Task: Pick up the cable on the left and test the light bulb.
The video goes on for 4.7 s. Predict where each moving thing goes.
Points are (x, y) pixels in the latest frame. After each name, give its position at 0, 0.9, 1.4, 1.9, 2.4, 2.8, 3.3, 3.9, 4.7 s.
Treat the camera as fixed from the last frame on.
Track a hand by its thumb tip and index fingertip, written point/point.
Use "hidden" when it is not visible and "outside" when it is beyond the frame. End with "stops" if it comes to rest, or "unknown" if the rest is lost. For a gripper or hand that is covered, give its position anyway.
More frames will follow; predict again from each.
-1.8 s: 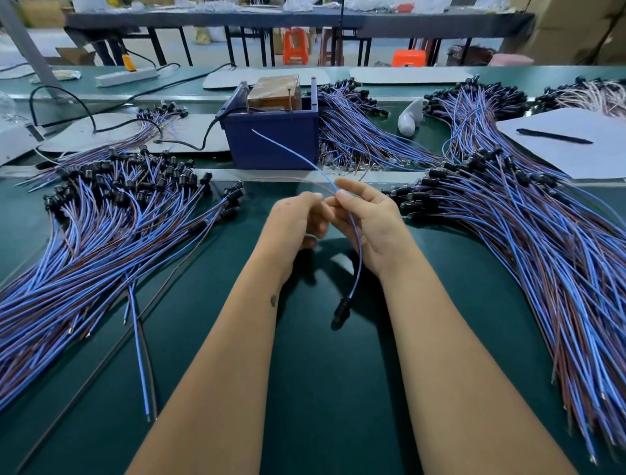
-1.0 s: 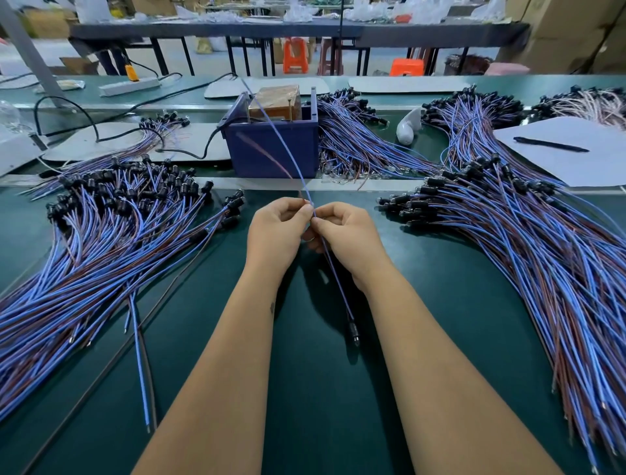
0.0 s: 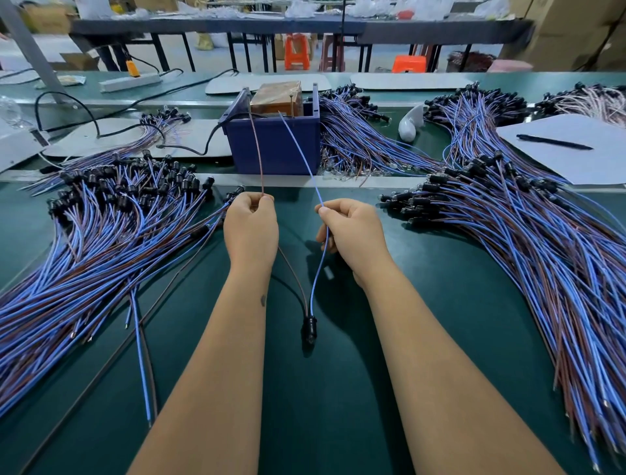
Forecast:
blue and brown cable with bulb: (327, 227) (327, 225) (328, 227) (328, 227) (321, 231) (307, 225) (326, 213) (416, 230) hidden
left hand: (265, 198)/(274, 199) (262, 197)/(272, 195) (260, 196)/(269, 196) (259, 197)/(269, 195) (299, 199)/(308, 200) (285, 190)/(291, 191) (288, 189)/(302, 209) (407, 243)/(401, 251) (281, 217)/(283, 199)
right hand: (322, 209)/(315, 213) (328, 212)/(321, 205) (329, 213)/(320, 204) (329, 213)/(321, 204) (314, 215)/(304, 206) (303, 215)/(301, 230) (366, 191)/(356, 179) (414, 194)/(405, 183) (344, 202)/(332, 197)

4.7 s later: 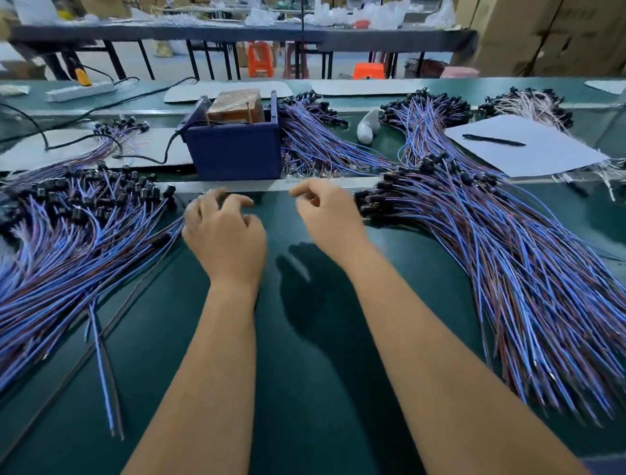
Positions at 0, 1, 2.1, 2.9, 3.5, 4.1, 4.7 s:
blue and brown cable with bulb: hidden (125, 246) (322, 223) (257, 237) (231, 245) stops
left hand: (242, 220)/(244, 202) (231, 197)/(229, 178) (291, 209)/(306, 229) (240, 201)/(254, 202) (219, 210)/(228, 207) (217, 209)/(230, 196) (210, 209)/(218, 192)
right hand: (302, 202)/(291, 198) (274, 221)/(261, 225) (299, 196)/(298, 189) (290, 206)/(284, 206) (296, 200)/(292, 202) (285, 201)/(279, 204) (283, 204)/(277, 204)

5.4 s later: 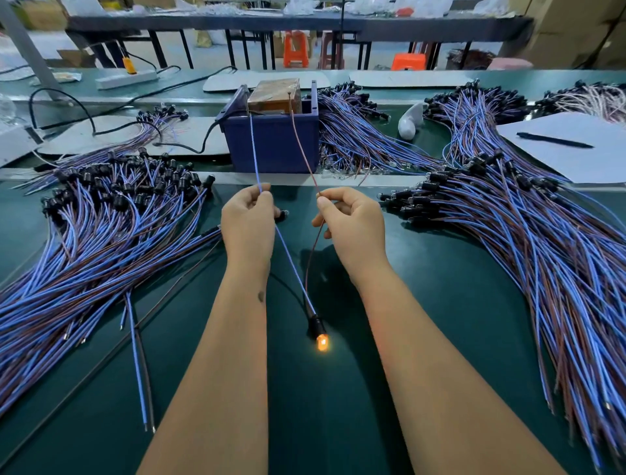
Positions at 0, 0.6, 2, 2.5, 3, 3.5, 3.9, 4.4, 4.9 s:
blue and brown cable with bulb: (276, 227) (300, 225) (473, 244) hidden hidden hidden hidden hidden hidden
blue and brown cable with bulb: (168, 257) (168, 257) (168, 257) (168, 257) (173, 252) (189, 235) (258, 202) (351, 218) (314, 221)
left hand: (263, 194)/(271, 186) (281, 184)/(284, 191) (421, 276)/(445, 263) (360, 229)/(372, 222) (267, 224)/(275, 201) (280, 190)/(295, 179) (342, 199)/(356, 241) (346, 219)/(352, 251) (303, 200)/(315, 201)
right hand: (321, 199)/(315, 199) (293, 213)/(293, 225) (461, 186)/(436, 174) (421, 192)/(407, 176) (326, 224)/(313, 218) (327, 202)/(310, 205) (339, 191)/(317, 203) (334, 199)/(336, 189) (308, 209)/(305, 208)

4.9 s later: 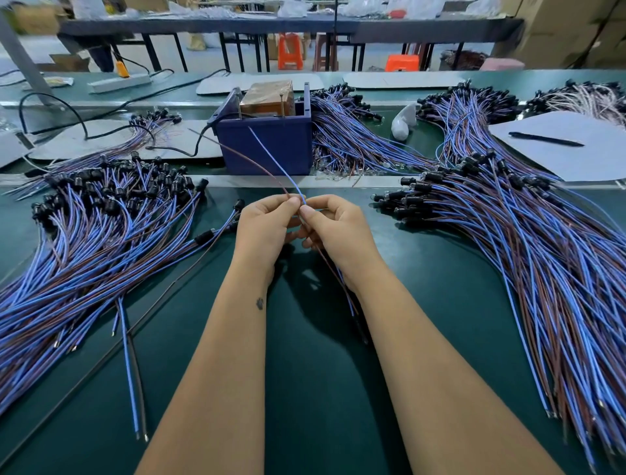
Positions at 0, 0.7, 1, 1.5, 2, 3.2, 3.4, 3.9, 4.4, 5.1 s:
blue and brown cable with bulb: (305, 223) (322, 230) (321, 234) (318, 235) (319, 234) (320, 235) (304, 228) (271, 189) (260, 174) (297, 224)
left hand: (296, 202)/(308, 203) (280, 202)/(295, 205) (270, 202)/(286, 200) (262, 204)/(278, 200) (260, 202)/(275, 199) (266, 199)/(282, 196) (290, 195)/(305, 194) (243, 180)/(254, 180) (215, 172)/(227, 173) (263, 195)/(275, 214)
right hand: (301, 211)/(298, 210) (314, 204)/(307, 207) (312, 206)/(304, 211) (307, 208)/(297, 212) (311, 207)/(301, 211) (310, 207)/(300, 210) (300, 211)/(291, 215) (296, 208)/(303, 223) (313, 191)/(322, 202) (341, 207)/(333, 181)

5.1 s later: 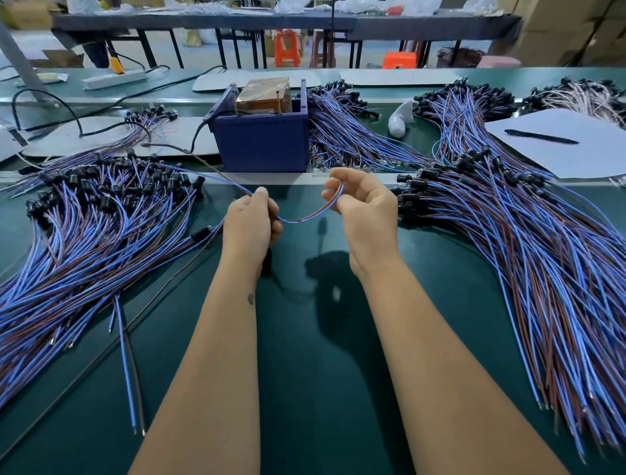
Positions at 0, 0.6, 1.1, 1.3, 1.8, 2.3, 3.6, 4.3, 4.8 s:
blue and brown cable with bulb: (293, 220) (413, 239) (526, 269) hidden hidden hidden hidden hidden hidden
blue and brown cable with bulb: hidden hidden hidden hidden (139, 317) (157, 267) (304, 239) (288, 248) (280, 250)
left hand: (260, 192)/(272, 211) (404, 222)/(414, 250) (448, 281)/(496, 282) (337, 217)/(363, 212) (223, 227)/(217, 206) (237, 193)/(248, 187) (283, 196)/(296, 199) (262, 188)/(276, 189) (265, 198)/(279, 185)
right hand: (337, 203)/(330, 178) (417, 195)/(414, 170) (500, 188)/(502, 167) (410, 190)/(409, 170) (302, 222)/(307, 217) (312, 223)/(291, 214) (305, 232)/(289, 228) (327, 200)/(307, 194) (331, 197)/(323, 180)

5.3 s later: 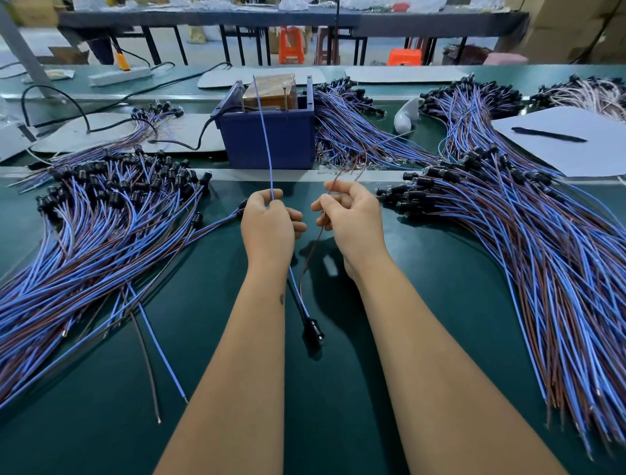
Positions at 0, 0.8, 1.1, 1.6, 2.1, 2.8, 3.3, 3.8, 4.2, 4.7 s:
blue and brown cable with bulb: (284, 245) (285, 252) (274, 253) (265, 251) (264, 252) (264, 241) (264, 241) (262, 241) (265, 241) (259, 240)
left hand: (271, 211)/(282, 194) (272, 199)/(288, 198) (261, 203)/(268, 220) (253, 207)/(249, 221) (248, 196)/(247, 200) (244, 176)/(251, 181) (249, 174)/(256, 178) (253, 180)/(260, 183) (257, 180)/(263, 184) (243, 180)/(250, 183)
right hand: (327, 197)/(328, 184) (329, 195)/(317, 190) (328, 194)/(316, 191) (331, 199)/(318, 184) (326, 193)/(326, 187) (332, 192)/(326, 195) (331, 192)/(326, 195) (328, 192)/(322, 195) (320, 190)/(315, 194) (317, 192)/(310, 192)

